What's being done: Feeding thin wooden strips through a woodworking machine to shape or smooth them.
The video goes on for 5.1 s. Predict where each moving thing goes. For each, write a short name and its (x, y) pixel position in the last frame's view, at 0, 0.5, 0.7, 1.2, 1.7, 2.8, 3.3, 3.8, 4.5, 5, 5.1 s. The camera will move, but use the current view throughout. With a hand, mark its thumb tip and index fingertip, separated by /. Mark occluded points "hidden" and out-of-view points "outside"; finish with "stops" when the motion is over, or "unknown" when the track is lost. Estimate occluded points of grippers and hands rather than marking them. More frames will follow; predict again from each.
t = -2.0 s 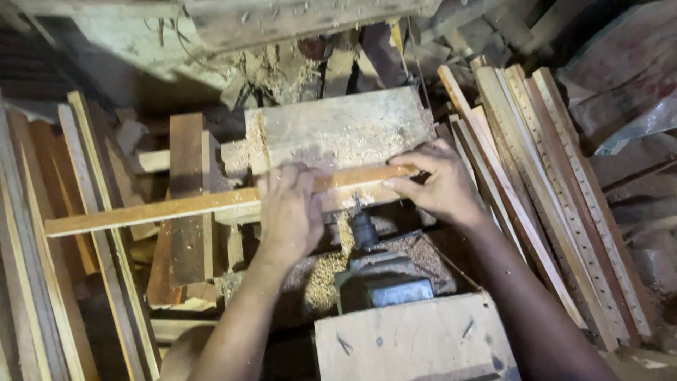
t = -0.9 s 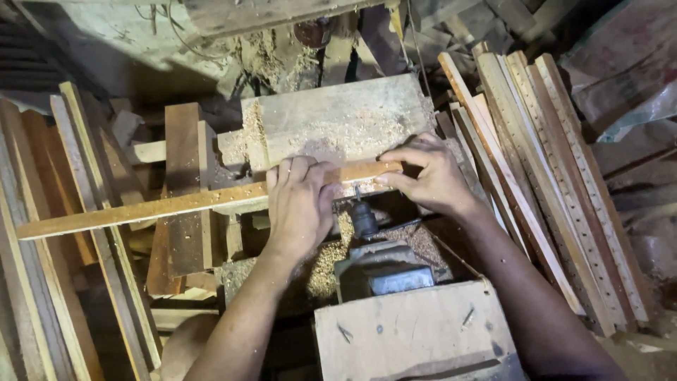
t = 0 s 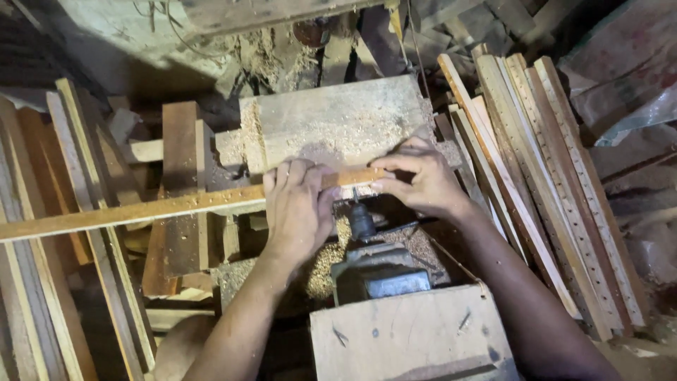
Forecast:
thin orange-brown wooden strip: (190, 204) (180, 204) (182, 204) (177, 211) (268, 176) (618, 218) hidden hidden hidden hidden hidden
thin mottled wooden strip with pale edge: hidden hidden hidden hidden hidden hidden hidden (17, 269) (49, 279) (158, 219) (191, 213)
left hand: (335, 193)/(328, 177) (336, 190)/(333, 170) (337, 192)/(330, 173) (338, 197)/(332, 181) (264, 193)/(264, 173) (563, 202)/(574, 165) (403, 168)/(382, 129) (77, 306)/(51, 325) (86, 322)/(108, 315) (98, 255)/(140, 240) (89, 221)/(118, 199)
right hand: (375, 182)/(373, 164) (369, 180)/(364, 163) (369, 182)/(365, 165) (372, 188)/(368, 171) (429, 166)/(435, 125) (599, 260)/(605, 257) (567, 211)/(568, 195) (215, 284)/(189, 255) (47, 295)/(105, 258) (179, 233)/(189, 199) (241, 225)/(228, 197)

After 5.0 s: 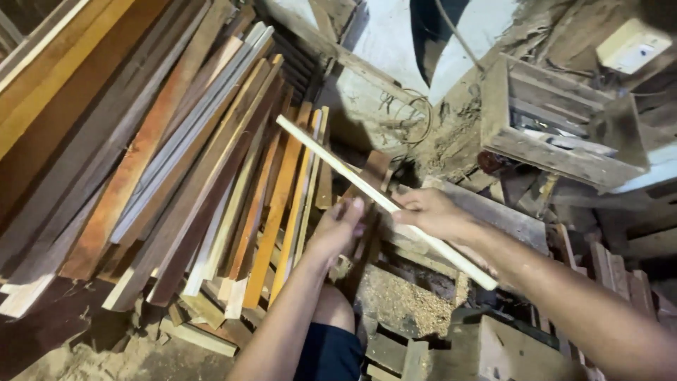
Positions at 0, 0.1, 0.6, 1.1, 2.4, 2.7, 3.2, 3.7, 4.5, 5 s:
thin mottled wooden strip with pale edge: (383, 201) (398, 210) (503, 255) (569, 290) (604, 303) (597, 301) (592, 302) (580, 295) (579, 297) (571, 293)
left hand: (360, 199)/(349, 207) (358, 181)/(356, 178) (393, 204)/(387, 189) (464, 249)/(465, 238) (472, 265)/(481, 254) (468, 262)/(476, 250) (459, 261)/(465, 251) (446, 254)/(455, 243) (455, 259)/(466, 251) (456, 259)/(462, 247)
right hand: (394, 215)/(396, 202) (424, 233)/(418, 214) (543, 286)/(542, 265) (517, 278)/(529, 264) (514, 284)/(529, 272) (508, 278)/(523, 266) (502, 274)/(519, 265) (517, 283)/(533, 271) (513, 287)/(529, 276) (505, 275)/(521, 266)

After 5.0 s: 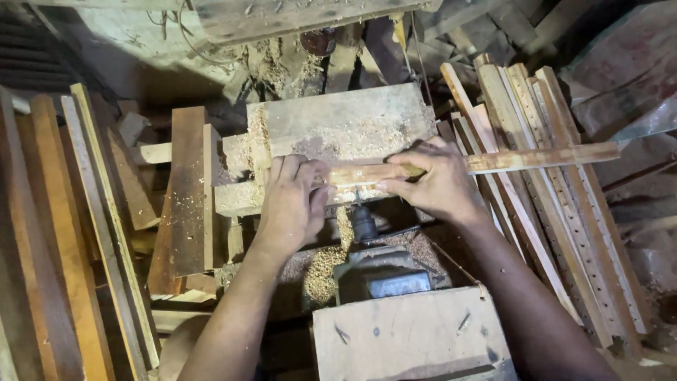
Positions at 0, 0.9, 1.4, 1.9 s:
thin mottled wooden strip with pale edge: (457, 165) (438, 164) (434, 169) (425, 166)
left hand: (325, 195)/(324, 177) (309, 193)/(308, 178) (311, 196)/(310, 184) (331, 194)/(325, 172)
right hand: (381, 184)/(393, 163) (400, 184)/(408, 161) (401, 189)/(411, 168) (382, 185)/(393, 164)

